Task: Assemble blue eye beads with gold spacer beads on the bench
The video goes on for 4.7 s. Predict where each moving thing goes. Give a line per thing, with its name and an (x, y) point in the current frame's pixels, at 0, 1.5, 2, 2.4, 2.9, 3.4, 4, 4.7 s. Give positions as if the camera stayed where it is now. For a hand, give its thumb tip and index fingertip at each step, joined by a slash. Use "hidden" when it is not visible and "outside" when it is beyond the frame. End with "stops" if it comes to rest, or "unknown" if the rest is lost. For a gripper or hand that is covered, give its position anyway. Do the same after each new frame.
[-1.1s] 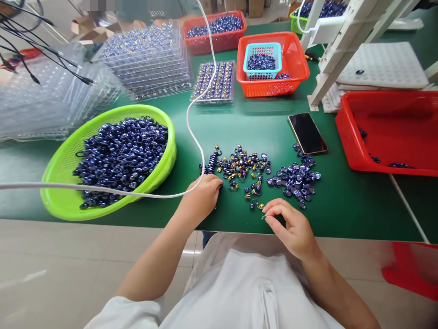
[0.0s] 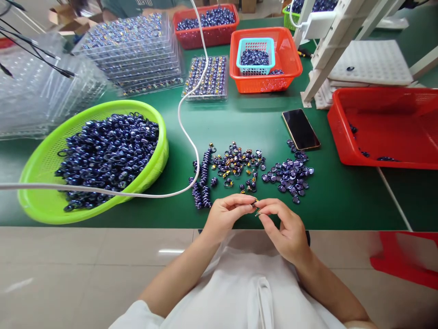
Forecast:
blue eye bead housing: (254, 204) (256, 209) (257, 210) (255, 207) (251, 210) (253, 211) (258, 212) (257, 213)
left hand: (253, 208)/(253, 202) (258, 212)/(264, 204) (257, 211)/(263, 207) (259, 212)/(258, 203) (253, 205)/(253, 202) (258, 208)/(258, 205) (261, 211)/(262, 202) (260, 209)/(260, 208)
right hand: (264, 217)/(261, 216) (262, 207)/(262, 210) (262, 208)/(264, 213) (259, 204)/(263, 209) (263, 209)/(260, 208) (261, 215)/(257, 214) (266, 209)/(264, 211) (263, 210)/(261, 209)

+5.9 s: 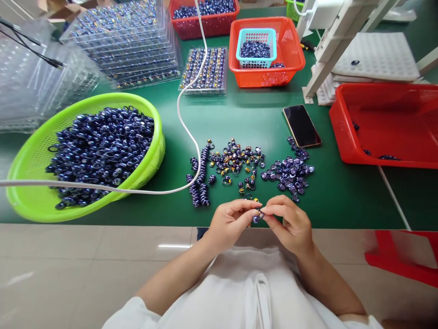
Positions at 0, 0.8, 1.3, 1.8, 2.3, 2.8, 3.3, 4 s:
gold spacer bead with wired ring: (259, 211) (259, 211) (263, 213) (264, 212) (264, 213) (261, 208) (252, 201) (253, 203)
blue eye bead housing: (256, 218) (257, 217) (261, 218) (262, 218) (263, 217) (261, 213) (251, 202) (253, 206)
left hand: (260, 212)/(262, 208) (254, 213)/(262, 208) (256, 216)/(265, 209) (257, 215)/(266, 210) (259, 215)/(266, 212) (258, 209)/(261, 205) (255, 199)/(254, 196) (256, 200)/(256, 198)
right hand: (266, 215)/(262, 213) (265, 214)/(262, 211) (267, 215)/(265, 214) (267, 212)/(263, 212) (265, 212)/(262, 213) (285, 191)/(281, 187) (285, 191)/(282, 191) (286, 199)/(279, 192)

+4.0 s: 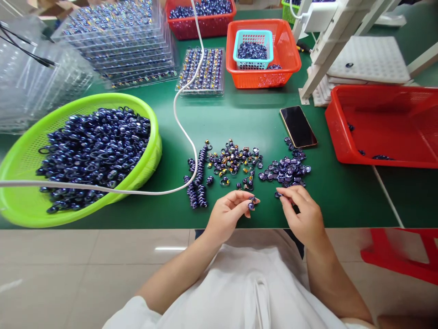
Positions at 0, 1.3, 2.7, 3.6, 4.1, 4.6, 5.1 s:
gold spacer bead with wired ring: (252, 204) (256, 206) (260, 207) (260, 219) (247, 214) hidden hidden
blue eye bead housing: (251, 207) (256, 211) (259, 211) (260, 219) (247, 214) hidden hidden
round blue bead cap: (277, 195) (258, 204) (260, 205) (260, 218) (247, 213) hidden hidden
left hand: (254, 201)/(254, 198) (254, 207)/(258, 202) (258, 209)/(257, 208) (268, 229)/(269, 215) (255, 227)/(253, 207) unknown
right hand: (284, 200)/(277, 192) (262, 208)/(259, 204) (265, 210)/(260, 203) (261, 223)/(256, 221) (250, 218)/(241, 213) (265, 197)/(258, 190) (254, 200)/(249, 202)

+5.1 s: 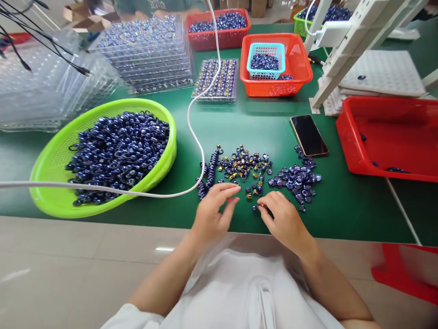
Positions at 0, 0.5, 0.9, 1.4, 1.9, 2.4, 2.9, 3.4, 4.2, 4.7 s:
gold spacer bead with wired ring: (261, 207) (262, 221) (265, 216) (266, 216) (267, 218) (263, 214) (261, 215) (260, 224) (268, 216) (266, 217)
blue eye bead housing: hidden hidden hidden hidden hidden hidden hidden (257, 205) (266, 216) (265, 217)
left hand: (234, 199)/(242, 191) (264, 218)/(267, 214) (264, 215)/(260, 208) (266, 217)/(260, 206) (261, 222)/(264, 216) (228, 214)/(238, 206) (224, 201)/(228, 204) (258, 204)/(259, 201) (267, 219)/(268, 211) (265, 221)/(272, 214)
right hand: (263, 205)/(257, 207) (272, 226)/(265, 224) (276, 227)/(270, 224) (270, 223)/(268, 219) (269, 221)/(269, 219) (269, 217)/(268, 219) (266, 218)/(265, 220) (265, 228)/(265, 229) (276, 217)/(276, 222) (270, 216)/(273, 224)

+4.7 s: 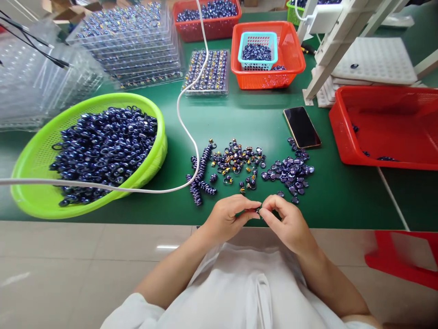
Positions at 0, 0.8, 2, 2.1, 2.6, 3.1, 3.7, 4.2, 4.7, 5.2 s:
gold spacer bead with wired ring: (259, 210) (258, 207) (260, 206) (259, 207) (260, 207) (260, 211) (263, 212) (263, 210) (265, 208) (270, 216)
blue eye bead housing: (257, 210) (253, 204) (258, 208) (258, 208) (256, 214) (257, 213) (261, 218) (261, 216) (263, 213) (269, 221)
left hand: (257, 214)/(264, 207) (255, 202)/(253, 197) (259, 209)/(264, 202) (260, 210)/(264, 202) (261, 208)/(261, 205) (261, 206)/(260, 203) (262, 212)/(265, 206) (258, 211)/(265, 206) (262, 209)/(264, 206) (266, 215)/(270, 215)
right hand: (262, 209)/(265, 217) (263, 204)/(260, 203) (264, 205)/(266, 210) (263, 205)/(265, 209) (266, 209)/(264, 209) (264, 220)/(254, 219) (270, 214)/(265, 210) (269, 212)/(264, 209) (269, 207)/(265, 208) (277, 212)/(272, 214)

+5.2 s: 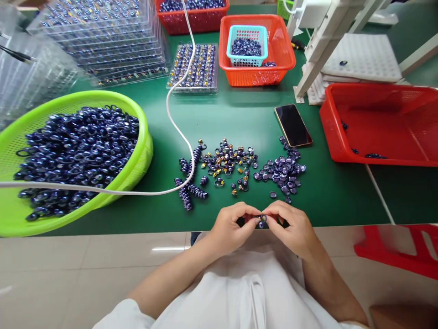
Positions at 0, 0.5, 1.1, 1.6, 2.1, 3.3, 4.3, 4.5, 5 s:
gold spacer bead with wired ring: (263, 218) (247, 203) (246, 206) (249, 208) (253, 207) (256, 208) (254, 218) (253, 219) (241, 217)
blue eye bead housing: (261, 224) (245, 207) (244, 208) (246, 211) (254, 212) (256, 211) (254, 218) (253, 219) (241, 217)
round blue bead cap: (273, 195) (272, 194) (253, 201) (251, 206) (254, 205) (256, 206) (254, 217) (253, 219) (241, 216)
left hand: (258, 218)/(263, 217) (249, 203)/(249, 200) (248, 205)/(247, 201) (249, 207)/(248, 202) (250, 211)/(253, 204) (253, 215)/(257, 205) (262, 231)/(263, 206) (261, 229)/(264, 214) (249, 230)/(249, 208)
right hand: (269, 214)/(265, 216) (274, 196)/(269, 195) (261, 206)/(255, 202) (257, 211)/(256, 209) (260, 209)/(257, 207) (259, 209)/(253, 203) (257, 222)/(250, 218) (255, 224)/(250, 221) (244, 223)/(235, 216)

